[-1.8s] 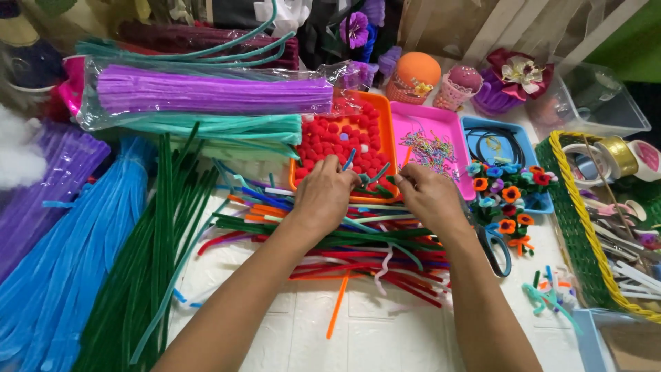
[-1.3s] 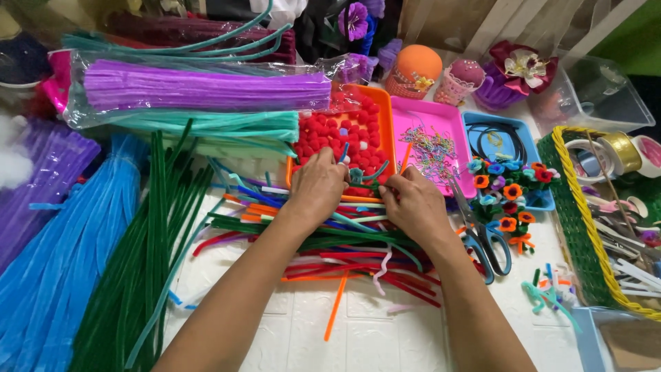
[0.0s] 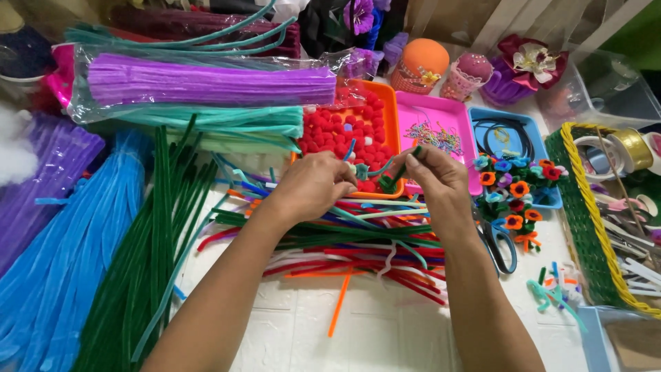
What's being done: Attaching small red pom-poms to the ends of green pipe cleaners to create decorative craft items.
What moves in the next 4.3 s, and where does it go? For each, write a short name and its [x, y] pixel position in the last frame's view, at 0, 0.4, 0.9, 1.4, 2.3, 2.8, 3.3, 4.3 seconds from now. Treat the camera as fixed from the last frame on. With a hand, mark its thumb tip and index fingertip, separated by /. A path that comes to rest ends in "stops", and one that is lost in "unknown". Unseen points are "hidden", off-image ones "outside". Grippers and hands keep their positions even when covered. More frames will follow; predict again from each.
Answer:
dark green pipe cleaner: [405, 168] [431, 174] [418, 167] [415, 167] [417, 170] [428, 187] [399, 211] [368, 200]
left hand: [350, 187]/[351, 184] [347, 222]/[351, 217] [375, 236]/[370, 228] [373, 221]/[371, 218] [377, 192]/[380, 193] [344, 155]/[384, 173] [367, 158]/[378, 152] [369, 150]/[381, 156]
right hand: [409, 157]/[393, 159] [438, 155]/[421, 156] [421, 167]/[411, 177] [420, 168]/[409, 179] [433, 164]/[408, 160] [464, 147]/[446, 155] [412, 171]/[397, 186] [389, 187]/[383, 204]

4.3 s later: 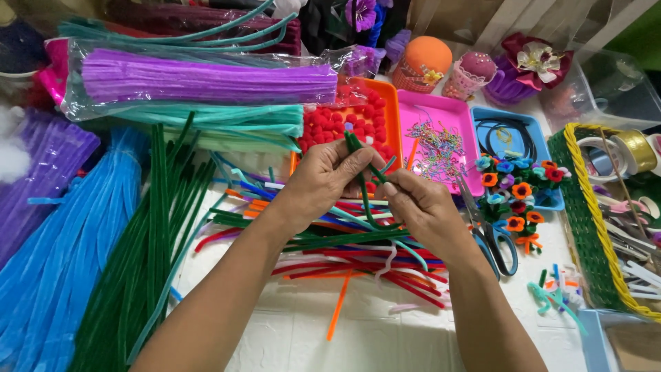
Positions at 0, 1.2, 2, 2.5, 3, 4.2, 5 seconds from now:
blue-handled scissors: [483, 227] [483, 227] [483, 227] [479, 232] [470, 246] [417, 226] [412, 220]
dark green pipe cleaner: [368, 202] [362, 157] [368, 163] [372, 171] [379, 171] [384, 177] [406, 199]
left hand: [369, 150]/[381, 156] [327, 119]/[351, 137] [334, 126]/[348, 147] [350, 140]/[366, 158] [361, 148]/[375, 165] [393, 176]/[400, 180] [411, 200]/[421, 201]
right hand: [389, 188]/[383, 205] [402, 173]/[396, 193] [493, 223]/[491, 223] [481, 253]/[497, 255] [472, 277]/[491, 267] [415, 246]/[429, 234] [409, 234]/[427, 234]

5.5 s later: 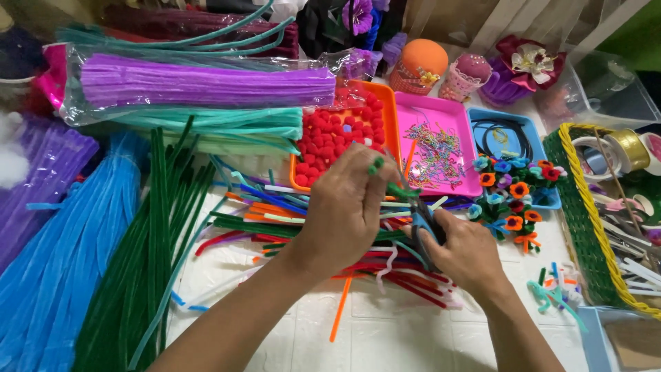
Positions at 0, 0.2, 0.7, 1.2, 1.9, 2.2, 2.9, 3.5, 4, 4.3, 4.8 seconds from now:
blue-handled scissors: [420, 215] [452, 207] [391, 229] [393, 204] [395, 197] [393, 196] [389, 194] [454, 203] [447, 204] [464, 199] [464, 199]
dark green pipe cleaner: [393, 184] [359, 156] [370, 142] [382, 156] [383, 164] [375, 166] [347, 157] [341, 150] [355, 158] stops
left hand: [389, 169]/[397, 177] [328, 126]/[352, 143] [345, 140]/[352, 127] [362, 151]/[365, 131] [367, 158]/[371, 143] [365, 160]/[369, 146] [358, 152]/[362, 141] [354, 156]/[361, 146] [360, 170]/[355, 163] stops
right hand: [416, 233]/[437, 235] [442, 224]/[444, 237] [403, 248]/[370, 263] [398, 217]/[366, 236] [396, 206]/[372, 235] [394, 206]/[373, 236] [396, 203]/[370, 236] [452, 226]/[479, 223] [456, 207]/[472, 204] [382, 193]/[362, 181] [381, 188]/[377, 186]

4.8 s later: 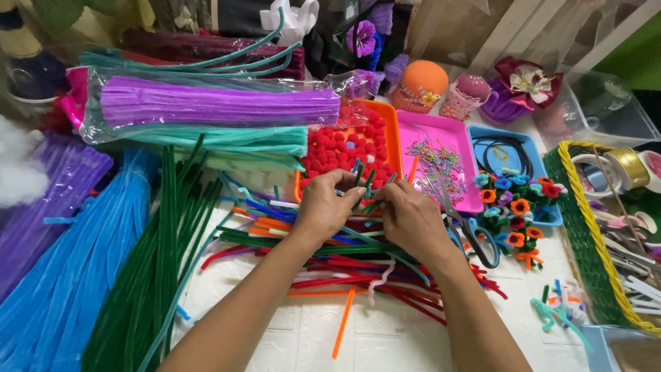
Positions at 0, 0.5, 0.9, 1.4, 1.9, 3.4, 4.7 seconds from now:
dark green pipe cleaner: [362, 179] [359, 180] [366, 183] [373, 183] [385, 185] [389, 190] [382, 197]
short green pipe cleaner piece: [372, 205] [377, 202] [381, 186] [391, 192] [388, 191] [397, 182] hidden
left hand: [359, 190]/[360, 182] [365, 197]/[367, 186] [374, 205]/[378, 192] [385, 204]/[386, 191] [382, 195]/[385, 183] [392, 195]/[395, 191] [386, 194]/[392, 202]
right hand: [384, 205]/[380, 203] [388, 202]/[385, 198] [381, 194]/[378, 200] [389, 198]/[387, 195] [404, 193]/[392, 186] [415, 191]/[414, 205] [410, 198]/[388, 200]

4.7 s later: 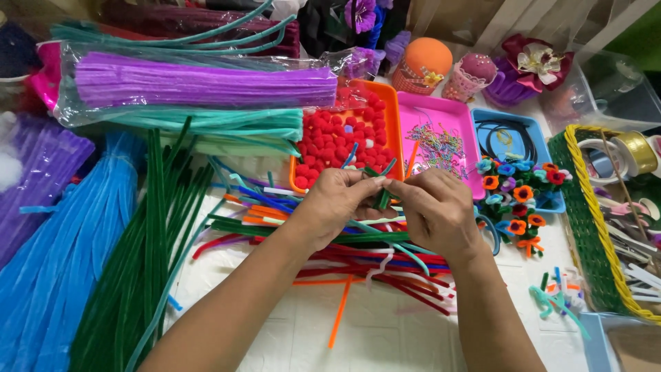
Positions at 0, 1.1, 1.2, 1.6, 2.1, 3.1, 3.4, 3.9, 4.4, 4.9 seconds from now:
dark green pipe cleaner: [380, 184] [384, 176] [384, 176] [384, 171] [393, 175] [395, 174] [385, 176] [381, 173] [387, 172] [395, 181]
left hand: [385, 181]/[391, 189] [391, 177]/[389, 174] [390, 176]/[388, 176] [390, 173]/[387, 171] [389, 176]/[394, 167] [390, 175]/[390, 181] [384, 171]/[386, 175] [389, 171]/[391, 177] [387, 180]/[392, 174] [390, 189]/[393, 189]
right hand: [410, 186]/[387, 188] [405, 177]/[401, 184] [405, 178]/[401, 184] [385, 191]/[378, 190] [405, 190]/[398, 197] [393, 195]/[388, 205] [392, 193]/[390, 199] [404, 177]/[403, 190] [413, 176]/[409, 189] [417, 174]/[409, 181]

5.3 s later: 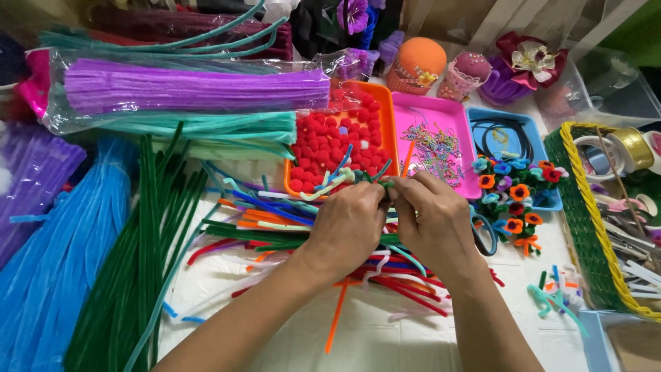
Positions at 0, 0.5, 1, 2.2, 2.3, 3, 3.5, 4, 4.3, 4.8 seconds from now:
dark green pipe cleaner: [384, 185] [384, 186] [387, 191] [407, 200] [406, 200] [379, 172] [376, 179] [378, 183] [378, 183] [389, 187]
left hand: [383, 203]/[384, 204] [388, 204]/[384, 207] [382, 204]/[378, 211] [408, 206]/[411, 204] [409, 206]/[409, 206] [380, 172]/[381, 169] [379, 172]/[381, 172] [379, 173]/[377, 172] [378, 177]/[378, 173] [387, 181]/[384, 178]
right hand: [396, 186]/[387, 187] [400, 186]/[390, 188] [395, 190]/[378, 187] [418, 189]/[409, 191] [416, 188]/[407, 191] [379, 194]/[373, 196] [393, 182]/[385, 188] [398, 188]/[385, 186] [399, 184]/[386, 186] [405, 181]/[396, 182]

